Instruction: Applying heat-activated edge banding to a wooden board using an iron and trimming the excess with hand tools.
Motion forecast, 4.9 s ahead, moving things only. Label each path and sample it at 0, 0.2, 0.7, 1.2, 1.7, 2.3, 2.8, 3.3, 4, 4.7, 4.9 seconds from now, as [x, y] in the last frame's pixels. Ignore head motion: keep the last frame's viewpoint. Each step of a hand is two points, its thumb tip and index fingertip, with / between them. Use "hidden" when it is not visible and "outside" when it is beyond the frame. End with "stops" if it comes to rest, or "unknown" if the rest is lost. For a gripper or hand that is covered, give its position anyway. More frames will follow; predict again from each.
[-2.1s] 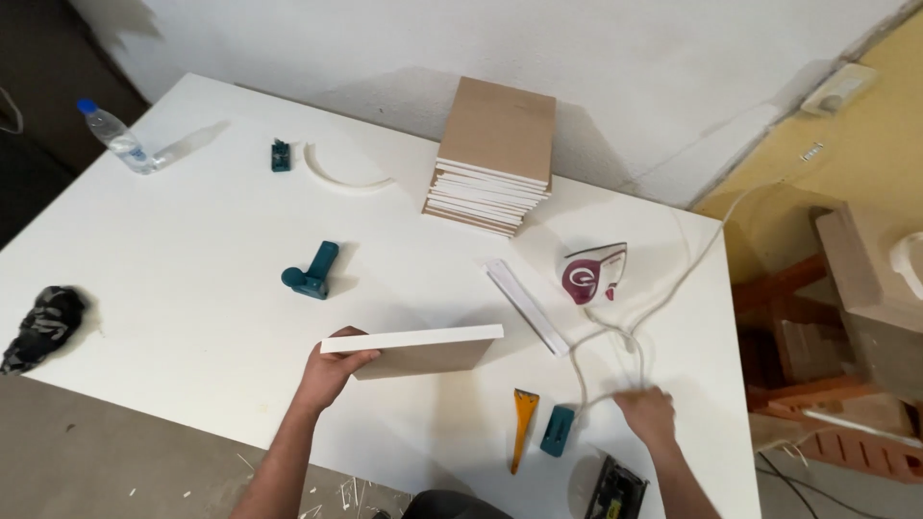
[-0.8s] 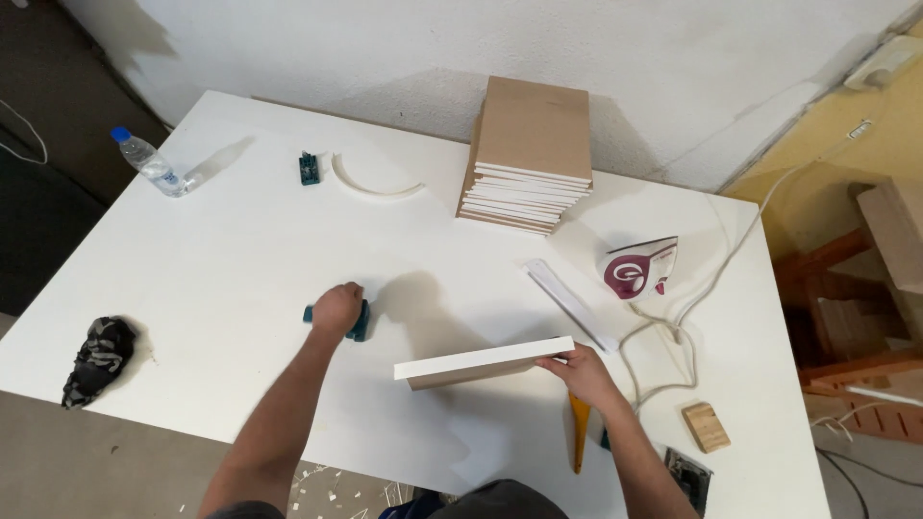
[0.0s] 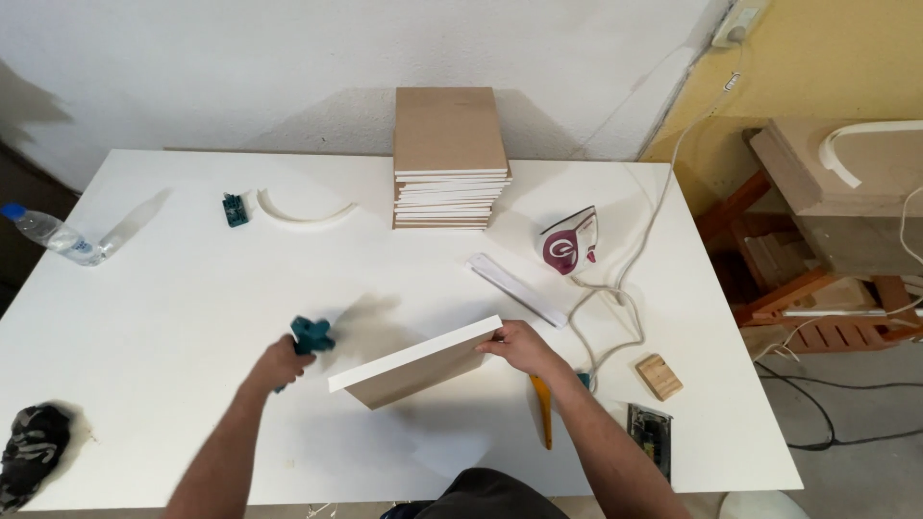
brown board with white edge banding: [417, 365] [424, 364] [439, 365] [443, 373] [406, 369] [430, 376] [444, 369] [444, 369] [444, 369] [453, 350] [450, 348]
large teal end cutter with knob: [309, 337] [353, 277] [486, 294] [491, 322] [493, 322] [494, 316] [467, 283] [472, 291] [475, 255] [365, 405] [348, 403]
left hand: [315, 358]/[299, 356] [365, 293]/[352, 290] [489, 308]/[463, 314] [484, 345]/[466, 325] [471, 335]/[461, 326] [482, 339]/[466, 321] [468, 301]/[465, 273] [474, 304]/[464, 285] [499, 328]/[462, 274] [357, 391]/[350, 377] [359, 390]/[352, 374]
right hand: [480, 353]/[478, 343] [482, 350]/[479, 343] [480, 348]/[482, 346] [480, 346]/[488, 351] [507, 332]/[510, 304] [488, 342]/[489, 334] [529, 302]/[518, 287] [529, 281]/[518, 280] [480, 279]/[487, 265] [384, 418]/[389, 391] [373, 415]/[376, 389]

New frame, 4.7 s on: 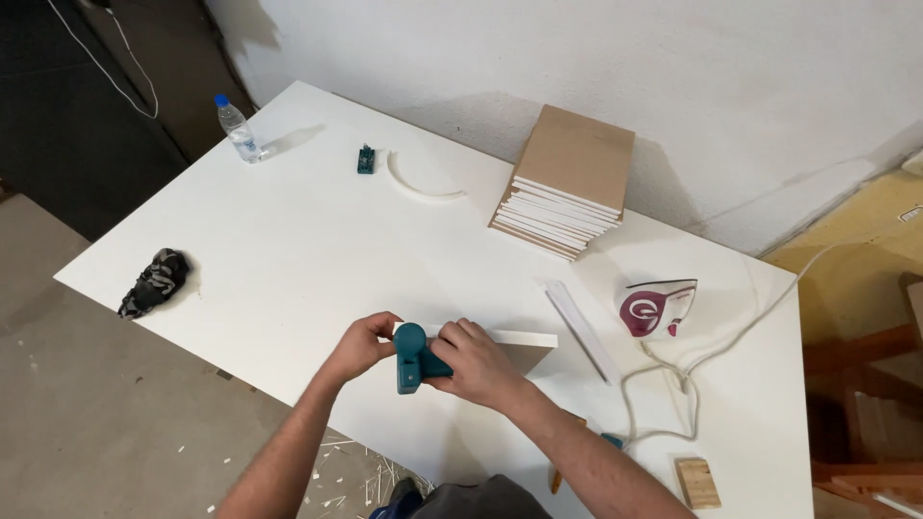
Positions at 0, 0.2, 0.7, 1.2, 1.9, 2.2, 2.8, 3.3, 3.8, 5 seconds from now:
brown board with white edge banding: [505, 350] [502, 348] [453, 362] [458, 358] [468, 353] [474, 359] [474, 355] [457, 346] [478, 387] [467, 435]
large teal end cutter with knob: [415, 358] [405, 351] [412, 327] [410, 329] [270, 407] [286, 388] [326, 338] [362, 294] [381, 256] [402, 241]
left hand: [406, 349]/[406, 334] [407, 350]/[408, 333] [415, 352]/[409, 343] [412, 312]/[408, 329] [256, 405]/[279, 379] unknown
right hand: [424, 379]/[438, 357] [416, 372]/[428, 350] [426, 354]/[435, 321] [422, 350]/[429, 330] [423, 314]/[445, 325] [420, 314]/[443, 323] [471, 343]/[465, 343] [462, 343]/[456, 331] [513, 437]/[518, 435] outside

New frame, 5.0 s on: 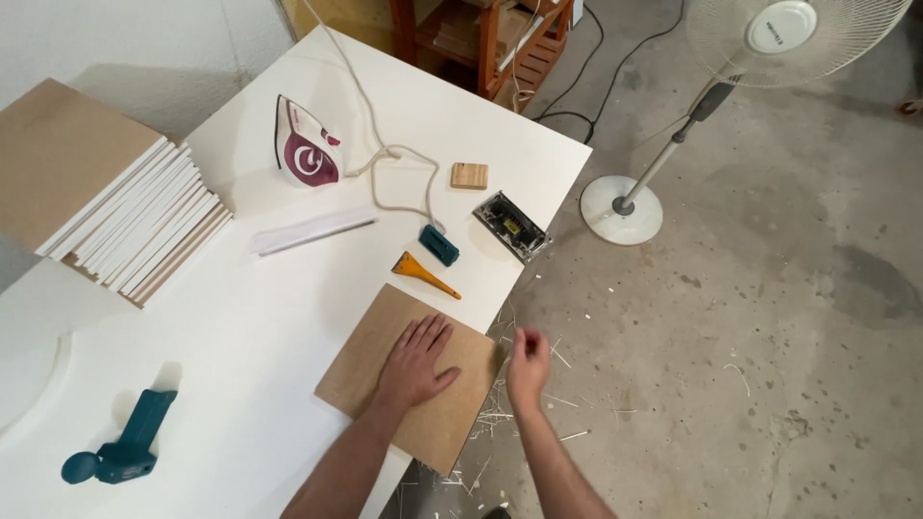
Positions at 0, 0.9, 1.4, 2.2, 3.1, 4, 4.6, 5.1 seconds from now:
small teal edge trimmer: [438, 245] [462, 500] [450, 483] [560, 316] [452, 483] [576, 311] [529, 365] [443, 262]
right hand: [515, 331]/[519, 332] [472, 490]/[478, 469] [459, 473]/[468, 451] [566, 308]/[582, 308] [460, 474]/[470, 453] [586, 299]/[595, 301] [536, 356]/[539, 345] [497, 232]/[511, 206]

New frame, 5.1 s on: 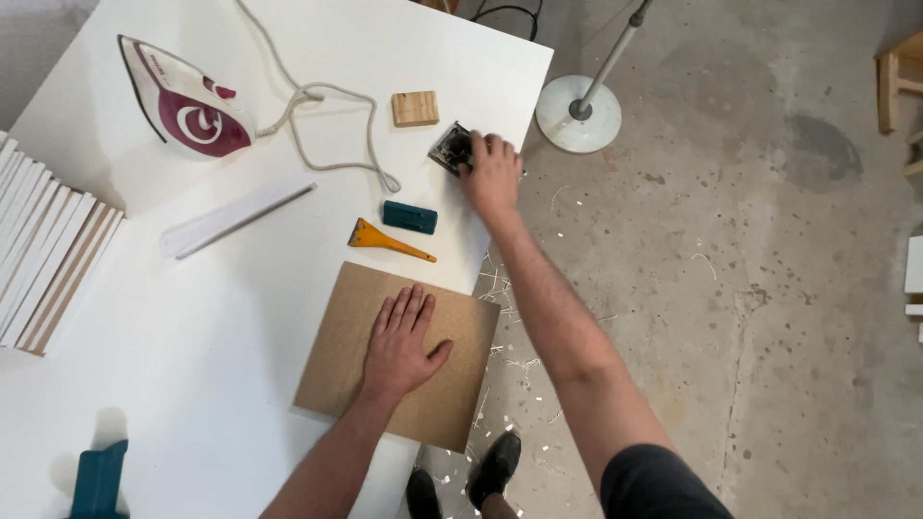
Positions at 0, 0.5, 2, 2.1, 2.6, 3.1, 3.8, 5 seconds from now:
brown board with white edge banding: [398, 356] [397, 349] [398, 341] stops
black hand sanding block: [464, 153] [555, 265] [485, 340] [493, 307] [479, 353] [469, 423] [501, 318] [477, 354]
left hand: [452, 343]/[431, 297] [450, 341]/[433, 296] [447, 327]/[433, 289] [443, 324]/[433, 289] [436, 320]/[432, 288] stops
right hand: [462, 168]/[474, 134] [579, 261]/[554, 257] [496, 326]/[504, 332] [500, 296]/[511, 306] [485, 343]/[497, 353] [479, 417]/[483, 414] [512, 300]/[516, 300] [480, 348]/[495, 359]

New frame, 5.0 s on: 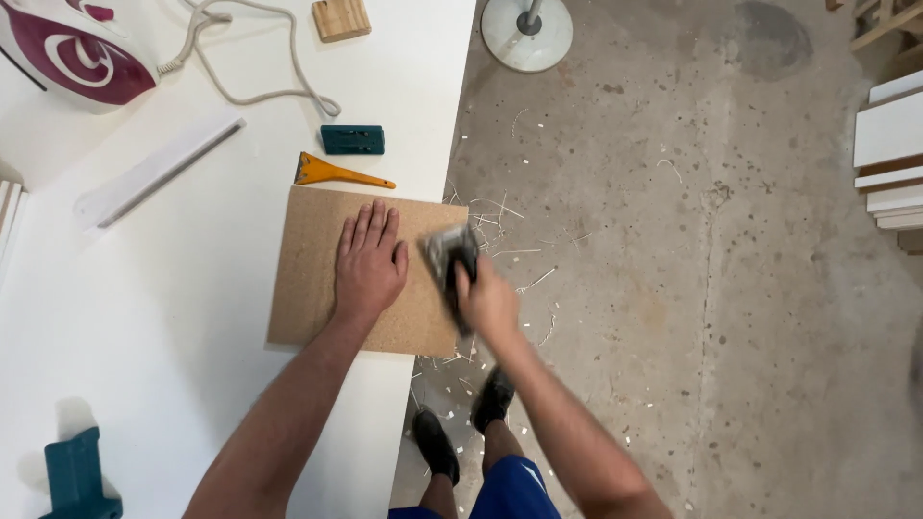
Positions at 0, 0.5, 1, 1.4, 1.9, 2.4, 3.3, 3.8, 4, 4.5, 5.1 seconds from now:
orange scraper: [339, 173] [339, 173] [322, 166] [425, 245] [443, 356] [475, 216] [459, 302] [419, 166] [396, 158] [410, 161] [410, 161]
black hand sanding block: [454, 277] [457, 174] [432, 102] [432, 102] [432, 102] [432, 102] [432, 102] [432, 102] [432, 102] [477, 129] [473, 278]
left hand: [404, 244]/[396, 212] [403, 244]/[394, 211] [401, 241]/[396, 222] [404, 244]/[395, 211] [404, 245]/[394, 211] [404, 246]/[396, 214] [404, 244]/[397, 212] [404, 247]/[396, 215] [404, 248]/[395, 215] [408, 248]/[394, 215] [417, 266]/[397, 230]
right hand: [456, 268]/[474, 278] [461, 157]/[475, 163] [346, 181]/[350, 165] [432, 261]/[428, 256] [446, 354]/[442, 365] [478, 213]/[470, 217] [459, 306]/[450, 298] [428, 181]/[429, 164] [400, 177]/[409, 153] [493, 115]/[501, 106] [482, 260]/[487, 260]

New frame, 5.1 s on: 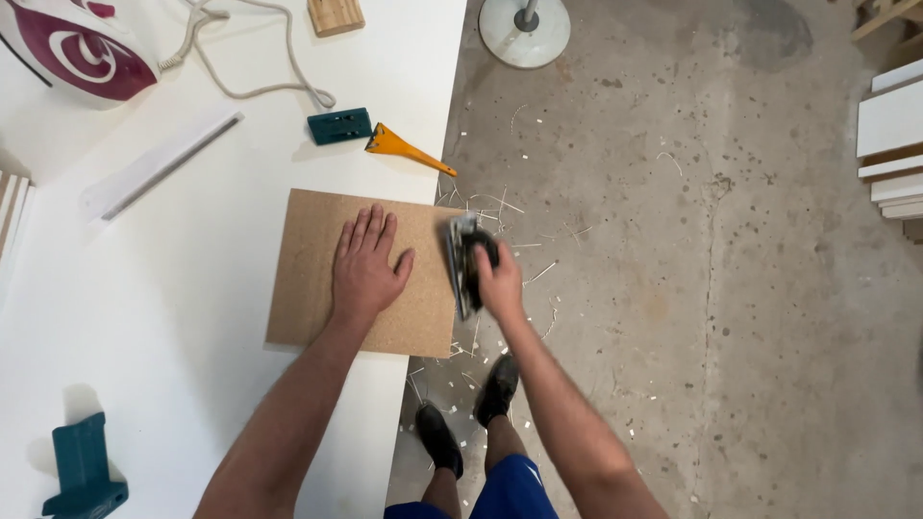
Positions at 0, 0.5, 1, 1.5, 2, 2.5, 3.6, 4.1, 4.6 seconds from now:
black hand sanding block: [469, 264] [473, 238] [455, 288] [446, 340] [450, 339] [465, 272] [441, 302] [436, 70] [417, 65]
left hand: [412, 252]/[393, 217] [412, 251]/[394, 218] [411, 248]/[392, 216] [411, 244]/[392, 214] [406, 244]/[392, 215] [406, 245]/[393, 216] [399, 240]/[394, 214] stops
right hand: [477, 246]/[482, 246] [479, 216]/[485, 224] [459, 270]/[473, 279] [447, 329]/[464, 333] [455, 324]/[468, 325] [472, 252]/[478, 253] [437, 305]/[454, 310] [435, 62]/[451, 59] [482, 245]/[456, 217]

